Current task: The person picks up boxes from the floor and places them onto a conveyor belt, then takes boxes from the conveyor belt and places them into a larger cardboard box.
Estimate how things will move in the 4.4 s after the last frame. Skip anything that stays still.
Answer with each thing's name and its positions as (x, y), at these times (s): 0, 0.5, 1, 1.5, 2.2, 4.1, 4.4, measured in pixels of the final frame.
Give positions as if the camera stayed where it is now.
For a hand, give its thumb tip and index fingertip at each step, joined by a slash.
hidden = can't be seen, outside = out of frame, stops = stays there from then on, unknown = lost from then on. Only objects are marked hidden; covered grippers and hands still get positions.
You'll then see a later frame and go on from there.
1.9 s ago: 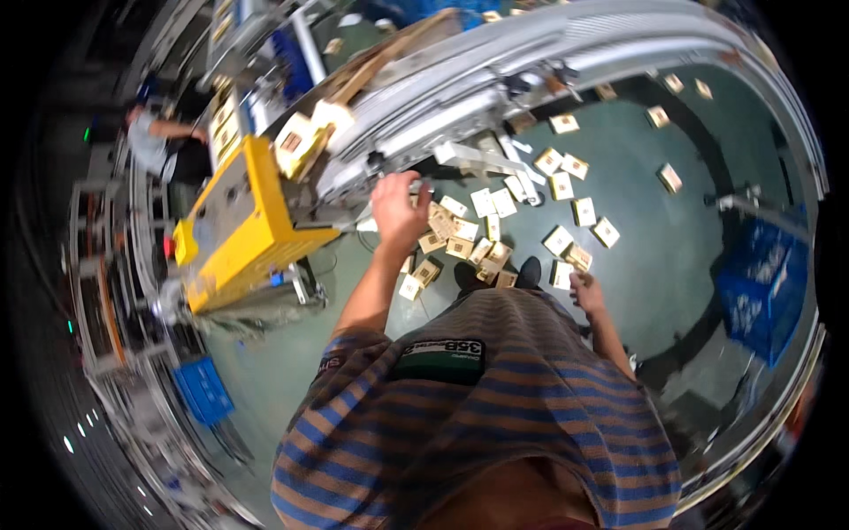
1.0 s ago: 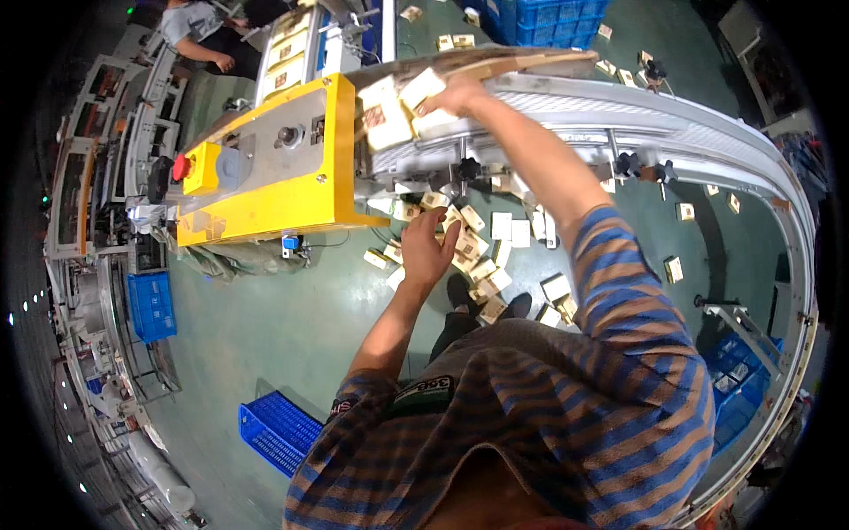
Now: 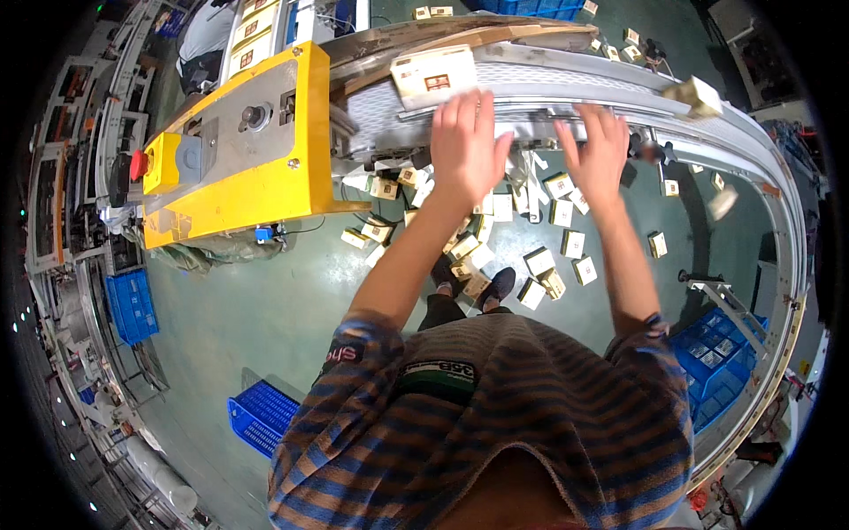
left hand: (502, 137)/(487, 104) (405, 178)/(404, 175) (412, 163)/(424, 157) (398, 166)/(417, 143) (402, 158)/(416, 140) (400, 218)/(417, 232) (558, 181)/(556, 192)
right hand: (559, 129)/(577, 110) (518, 162)/(538, 160) (507, 160)/(523, 158) (509, 163)/(520, 156) (509, 163)/(517, 161) (548, 297)/(557, 292) (652, 358)/(653, 357)

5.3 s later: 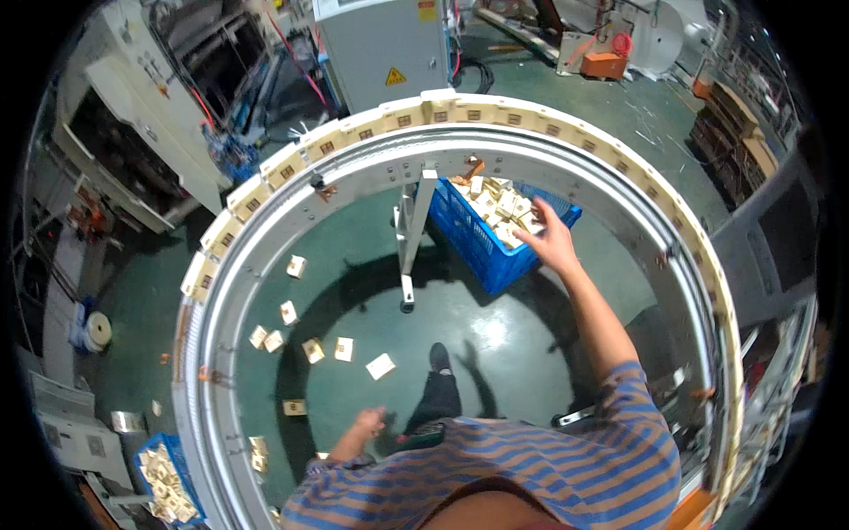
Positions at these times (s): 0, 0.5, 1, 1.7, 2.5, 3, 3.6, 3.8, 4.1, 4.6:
left hand: (379, 381)/(374, 381) (329, 309)/(325, 318) (416, 364)/(420, 377) (491, 455)/(500, 453) (449, 526)/(461, 523) (480, 502)/(493, 494) (474, 508)/(486, 498) (477, 504)/(491, 496) outside/(466, 524) outside
right hand: (515, 233)/(536, 197) (481, 95)/(475, 80) (439, 23)/(438, 16) (418, 453)/(405, 458) outside outside outside outside outside outside

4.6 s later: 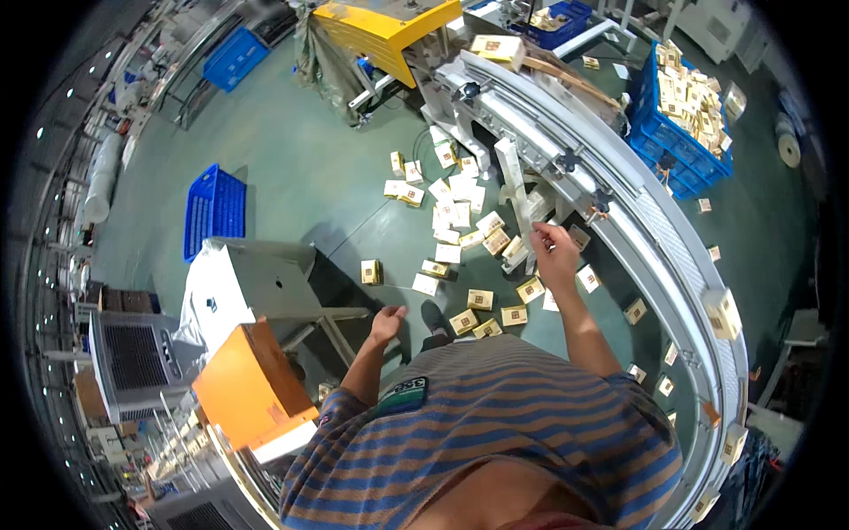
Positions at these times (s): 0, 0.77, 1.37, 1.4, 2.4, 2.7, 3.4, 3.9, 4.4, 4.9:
left hand: (404, 309)/(399, 313) (365, 259)/(366, 268) (406, 222)/(405, 228) (410, 226)/(408, 232) (413, 268)/(407, 278) (420, 260)/(412, 266) (399, 266)/(395, 272) (363, 312)/(364, 322) (323, 198)/(328, 210) (234, 180)/(238, 187)
right hand: (530, 235)/(532, 225) (470, 238)/(482, 236) (604, 167)/(611, 155) (601, 167)/(607, 155) (593, 150)/(602, 153) (588, 141)/(596, 145) (499, 259)/(506, 251) (431, 234)/(435, 231) (353, 179)/(357, 179) (268, 168)/(271, 171)

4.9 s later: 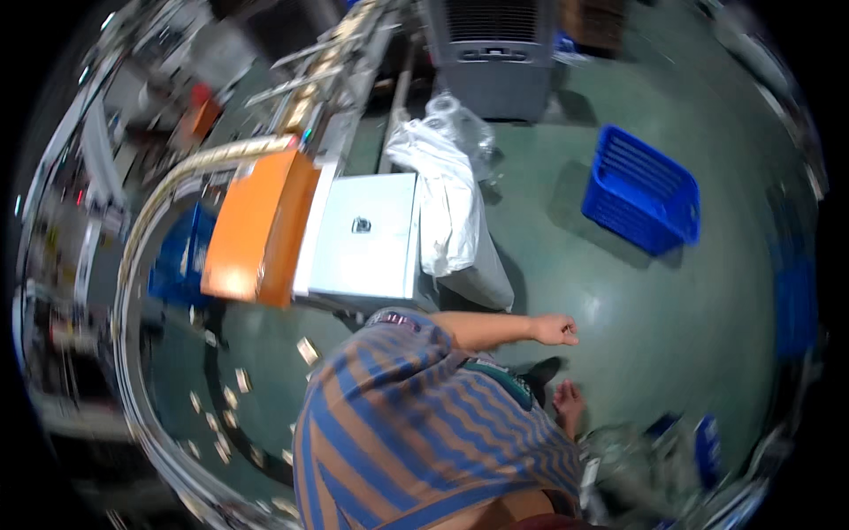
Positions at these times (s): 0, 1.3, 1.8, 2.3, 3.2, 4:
left hand: (573, 343)/(569, 333) (541, 77)/(531, 85) (566, 70)/(565, 79) (573, 49)/(577, 55) outside outside
right hand: (564, 382)/(560, 379) (624, 121)/(624, 125) (643, 97)/(643, 98) (597, 20)/(598, 22) outside outside

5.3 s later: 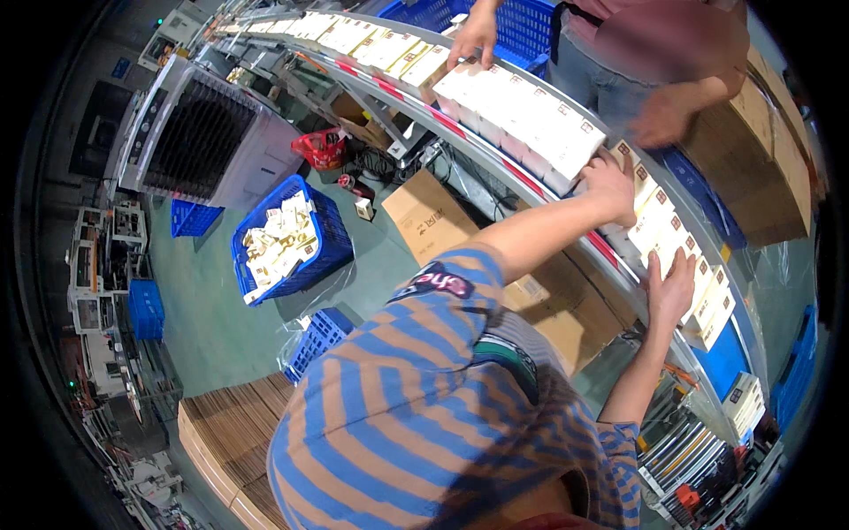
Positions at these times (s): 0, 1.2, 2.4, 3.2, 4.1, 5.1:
row of white tissue packs: (659, 232) (647, 230) (631, 189) (684, 276) (684, 276) hidden
left hand: (625, 215)/(612, 166) (491, 125)/(475, 93) (608, 192)/(595, 118) (482, 126)/(483, 113) (304, 118)/(288, 99) (394, 68)/(387, 50)
right hand: (653, 255)/(682, 250) (601, 250)/(618, 241) (617, 205)/(663, 200) (607, 200)/(651, 190) (612, 183)/(656, 182) (545, 187)/(567, 181)

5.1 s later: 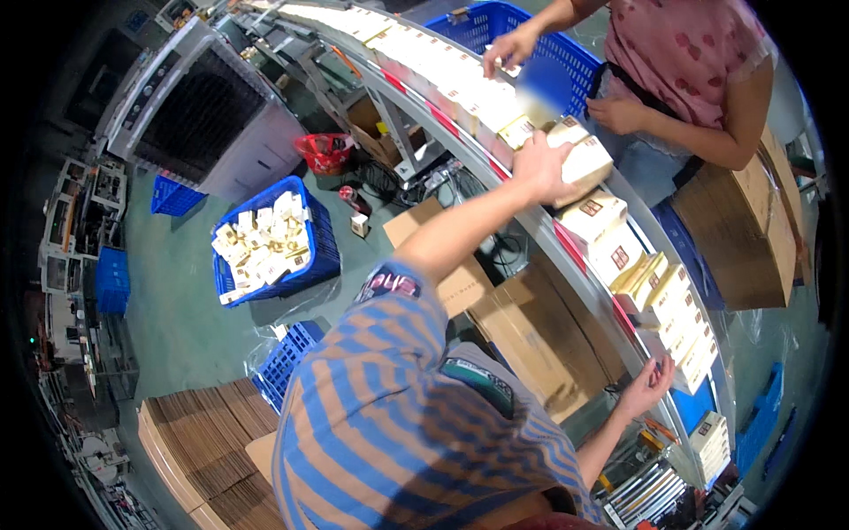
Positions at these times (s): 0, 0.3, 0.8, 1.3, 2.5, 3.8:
white and yellow tissue pack: (578, 162) (252, 162) hidden hidden hidden hidden
left hand: (571, 185)/(562, 149) (277, 182)/(240, 167) (351, 118)/(340, 98) (418, 63)/(415, 56) (416, 57)/(414, 42) (392, 196)/(406, 187)
right hand: (652, 359)/(665, 355) (624, 295)/(633, 285) (529, 264)/(535, 258) (483, 278)/(493, 272) (437, 220)/(444, 218) (392, 230)/(404, 234)

